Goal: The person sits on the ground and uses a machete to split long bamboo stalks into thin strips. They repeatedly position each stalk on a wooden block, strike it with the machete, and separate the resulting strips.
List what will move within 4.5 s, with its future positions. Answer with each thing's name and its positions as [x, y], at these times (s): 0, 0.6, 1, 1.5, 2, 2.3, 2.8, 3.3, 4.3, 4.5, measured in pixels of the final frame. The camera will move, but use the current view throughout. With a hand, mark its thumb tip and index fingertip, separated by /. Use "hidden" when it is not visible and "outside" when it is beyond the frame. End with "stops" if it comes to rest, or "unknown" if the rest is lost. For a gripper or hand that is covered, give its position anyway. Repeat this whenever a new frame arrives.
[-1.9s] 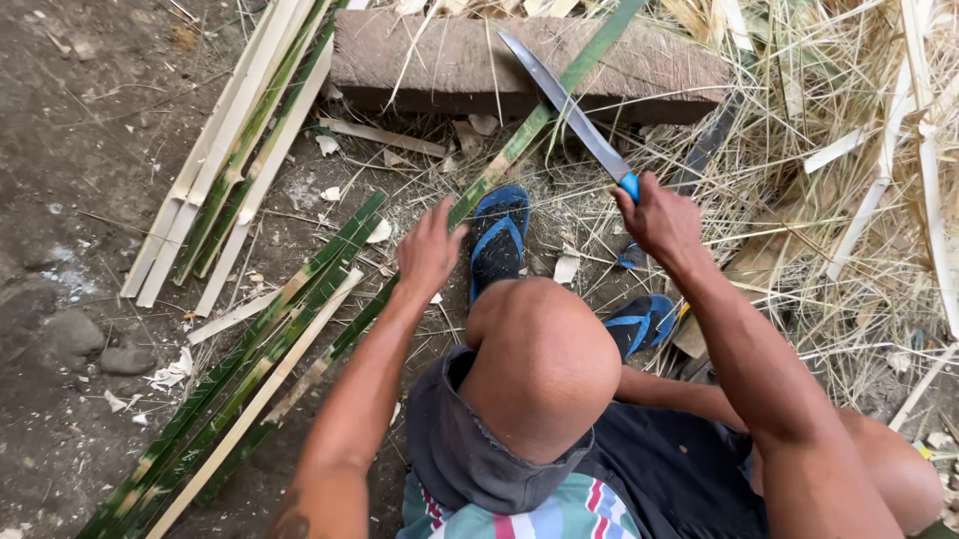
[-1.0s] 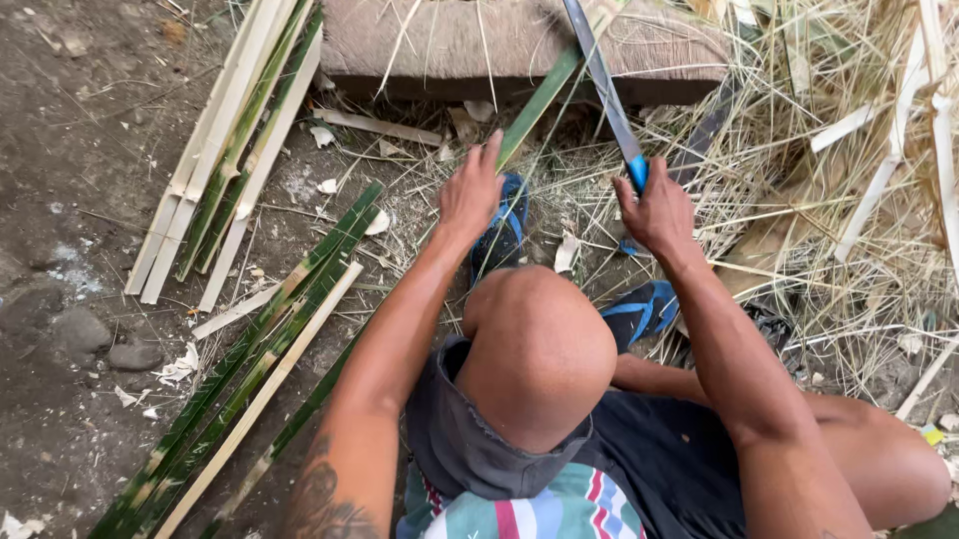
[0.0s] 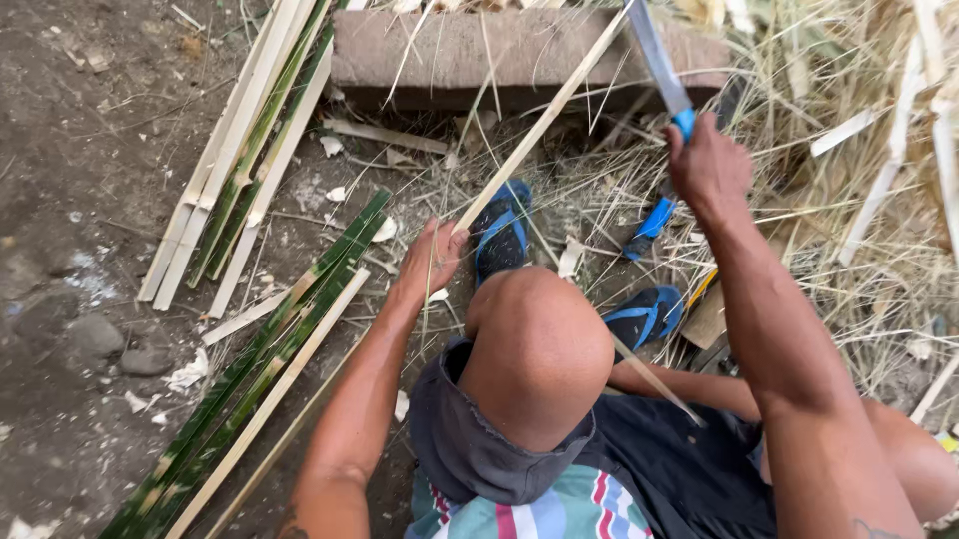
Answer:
machete with blue handle: [664, 72] [512, 165] [505, 193] [495, 205] [617, 85] [617, 98] [671, 69] [594, 109] [641, 96] [648, 85]
long green-backed bamboo strip: [442, 244] [435, 236] [437, 238] [449, 232] [444, 238] [472, 214] [448, 223] [432, 241] [437, 247] [451, 235]
left hand: [462, 234]/[454, 235] [466, 219]/[453, 197] [454, 230]/[445, 211] [472, 216]/[471, 228] [469, 216]/[457, 209] [541, 148]/[527, 126] [473, 209]/[473, 199] [449, 232]/[440, 232] [438, 247]/[438, 234] [484, 222]/[470, 181]
right hand: [656, 140]/[690, 147] [584, 219]/[610, 211] [605, 218]/[619, 204] [577, 228]/[600, 222] [642, 161]/[669, 164] [640, 169]/[664, 176] [683, 138]/[705, 153] [651, 178]/[669, 174] [647, 177]/[669, 186] [672, 159]/[700, 169]

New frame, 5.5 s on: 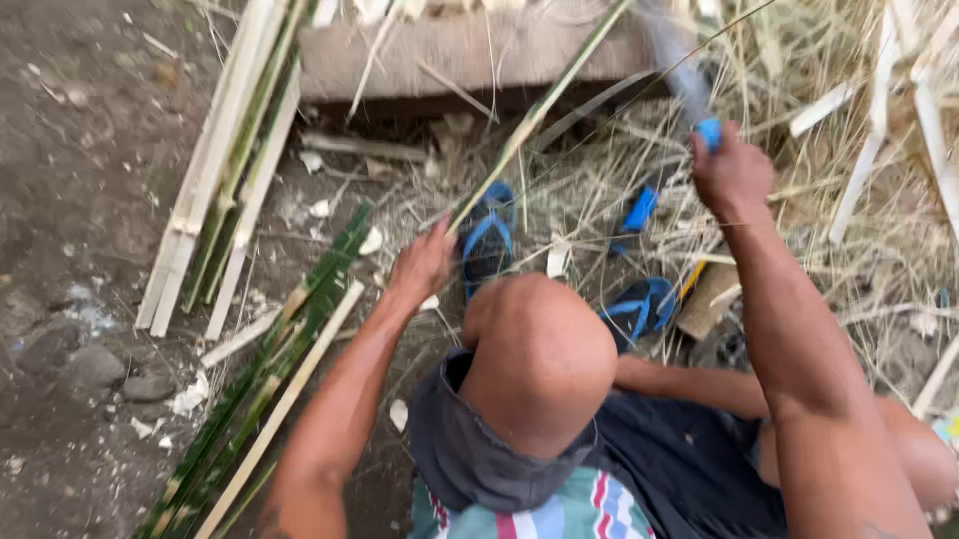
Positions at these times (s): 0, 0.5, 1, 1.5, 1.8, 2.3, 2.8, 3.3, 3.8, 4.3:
machete with blue handle: [682, 78] [546, 123] [674, 68] [567, 111] [487, 205] [520, 166] [550, 116] [584, 97] [604, 76] [644, 74]
long green-backed bamboo strip: [430, 250] [425, 252] [421, 262] [423, 262] [431, 256] [423, 266] [415, 278] [422, 264] [426, 256] [421, 279]
left hand: [454, 231]/[450, 212] [448, 226]/[448, 232] [446, 247]/[439, 234] [441, 244]/[435, 243] [453, 241]/[449, 244] [444, 249]/[436, 250] [435, 264]/[435, 262] [495, 171]/[496, 164] [451, 233]/[448, 198] [449, 255]/[437, 256]
right hand: [686, 144]/[710, 151] [612, 178]/[631, 178] [668, 148]/[687, 155] [630, 179]/[651, 178] [567, 241]/[588, 226] [610, 194]/[630, 185] [604, 186]/[627, 184] [602, 174]/[628, 179] [630, 142]/[659, 142] [645, 148]/[674, 155]

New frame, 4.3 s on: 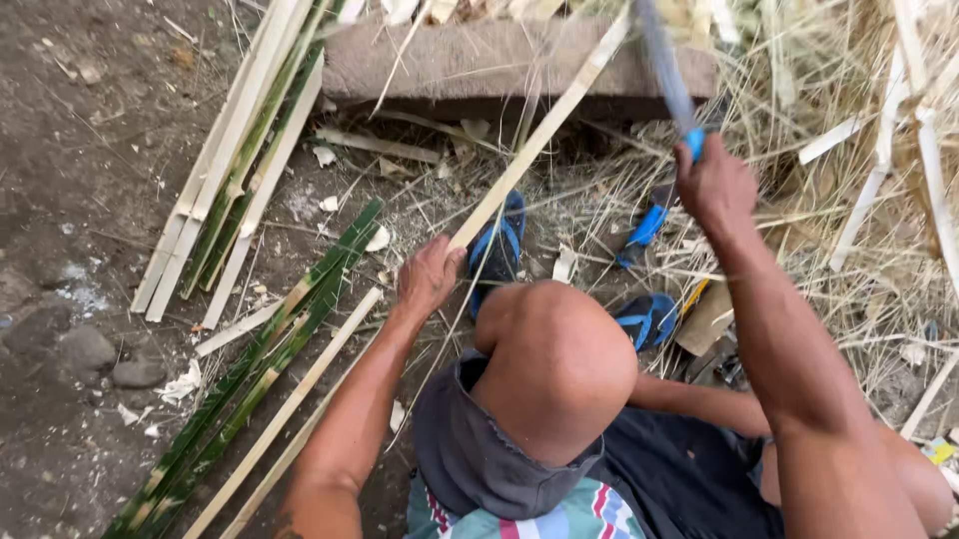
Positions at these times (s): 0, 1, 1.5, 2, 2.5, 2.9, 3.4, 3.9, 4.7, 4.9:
machete with blue handle: [670, 78] [614, 93] [724, 98] [553, 134] [642, 89] [731, 92] [749, 61] [760, 63] [513, 177] [606, 91]
long green-backed bamboo strip: [432, 266] [448, 271] [449, 263] [455, 262] [456, 274] [437, 275] [435, 272] [434, 276] [433, 266] [429, 265]
left hand: [461, 245]/[448, 245] [478, 242]/[470, 218] [483, 232]/[479, 228] [499, 223]/[497, 243] [495, 247]/[494, 266] [468, 240]/[464, 258] [466, 243]/[460, 242] [468, 244]/[460, 243] [470, 233]/[461, 214] [466, 230]/[458, 216]
right hand: [665, 152]/[693, 160] [641, 168]/[673, 168] [701, 176]/[726, 181] [600, 205]/[623, 201] [655, 164]/[679, 165] [701, 156]/[722, 163] [711, 130]/[733, 147] [719, 128]/[741, 146] [591, 229]/[613, 224] [652, 174]/[673, 177]

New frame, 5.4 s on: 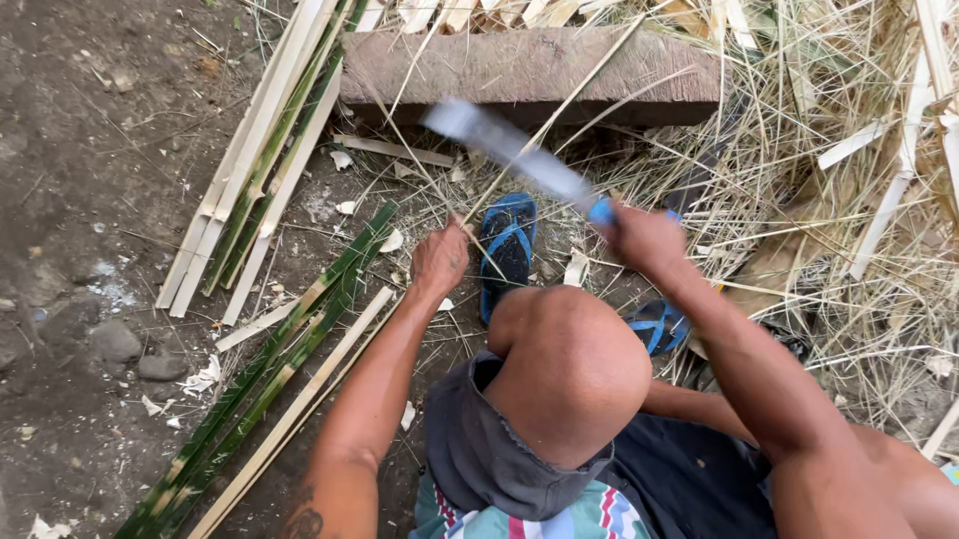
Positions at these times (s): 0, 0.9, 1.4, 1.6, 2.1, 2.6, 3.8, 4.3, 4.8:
machete with blue handle: [532, 165] [665, 47] [580, 149] [542, 132] [462, 155] [456, 174] [508, 140] [675, 95] [623, 118]
long green-backed bamboo strip: [424, 275] [391, 339] [289, 420] [274, 445] [289, 422] [259, 452] [264, 470] stops
thin bamboo shaving: hidden hidden hidden hidden hidden hidden [518, 259] [549, 141] [582, 81]
left hand: [463, 234]/[460, 228] [515, 181]/[512, 178] [444, 260]/[438, 268] [438, 263]/[426, 275] [426, 272]/[422, 265] [414, 289]/[403, 284] [476, 275]/[466, 284] [476, 60]/[488, 40] [525, 137]/[528, 134]
right hand: [606, 220]/[629, 212] [690, 159]/[717, 157] [619, 215]/[637, 206] [579, 228]/[593, 219] [562, 255]/[578, 246] [528, 273]/[545, 263] [539, 212]/[559, 215] [630, 195]/[640, 186] [625, 183]/[636, 174]

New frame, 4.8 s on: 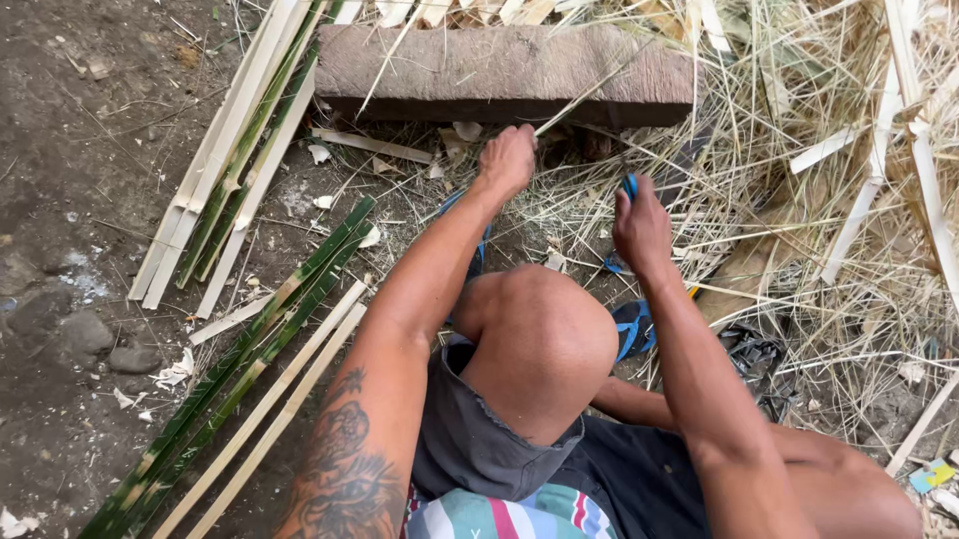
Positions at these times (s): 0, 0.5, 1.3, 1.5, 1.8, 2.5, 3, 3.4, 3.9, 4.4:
machete with blue handle: [622, 135] [638, 176] [487, 107] [394, 137] [349, 150] [409, 128] [484, 121] [487, 136] [537, 142] [599, 168]
pale thick bamboo strip: [273, 154] [273, 154] [273, 154] [273, 154] [273, 154] [251, 132] [357, 184] [381, 187] [457, 201] [556, 163]
left hand: [523, 151]/[527, 149] [777, 149]/[856, 138] [491, 127]/[493, 99] [379, 146]/[353, 115] [344, 213]/[320, 201] [274, 195]/[266, 191] [330, 212]/[346, 221] [329, 255]/[344, 248] [405, 235]/[411, 232] [504, 218]/[474, 186]
right hand: [623, 200]/[634, 192] [634, 238]/[636, 244] [527, 196]/[548, 192] [455, 199]/[478, 190] [404, 191]/[428, 182] [459, 195]/[478, 200] [525, 213]/[547, 216] [560, 238]/[572, 220] [559, 240]/[569, 238] [602, 259]/[606, 263]

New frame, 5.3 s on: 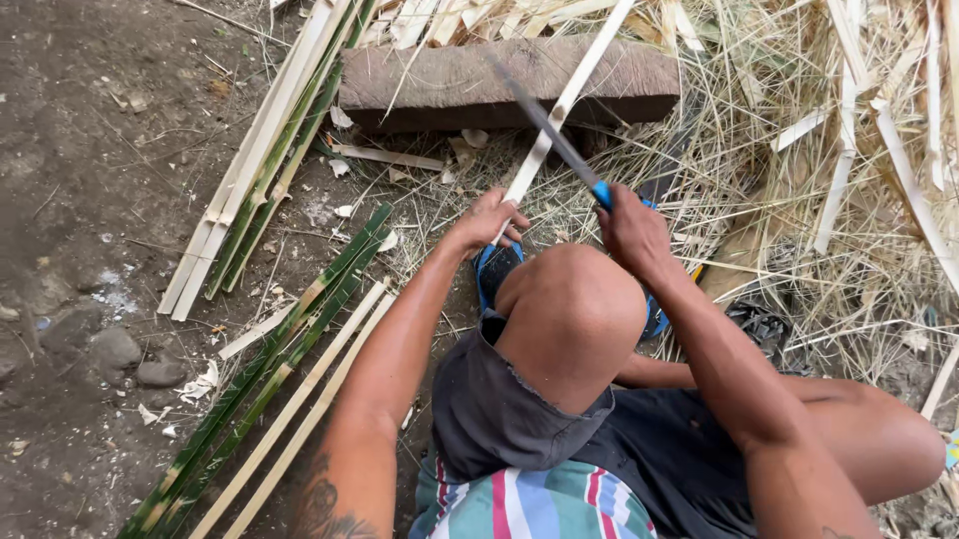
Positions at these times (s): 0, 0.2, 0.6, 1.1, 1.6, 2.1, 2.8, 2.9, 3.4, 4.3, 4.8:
machete with blue handle: [554, 138] [493, 176] [530, 131] [540, 124] [529, 164] [495, 172] [570, 110] [564, 97] [542, 121] [509, 124] [534, 123]
pale thick bamboo strip: [557, 117] [562, 120] [562, 119] [565, 113] [566, 117] [566, 121] [543, 159] [538, 158] [507, 166] [458, 216] [444, 243]
left hand: [510, 203]/[516, 205] [515, 209]/[526, 217] [510, 213]/[520, 222] [514, 220]/[517, 228] [512, 222]/[517, 232] [511, 230]/[514, 236] [499, 255]/[474, 248] [512, 237]/[489, 229] [477, 248]/[451, 240] [460, 247]/[449, 245] [442, 278]/[427, 272]
right hand: [596, 212]/[611, 196] [580, 206]/[591, 193] [585, 201]/[595, 192] [590, 207]/[608, 197] [576, 210]/[591, 200] [600, 191]/[606, 177] [597, 163]/[617, 169] [583, 174]/[604, 176] [562, 183]/[586, 183] [549, 186]/[572, 175] [570, 190]/[586, 179]

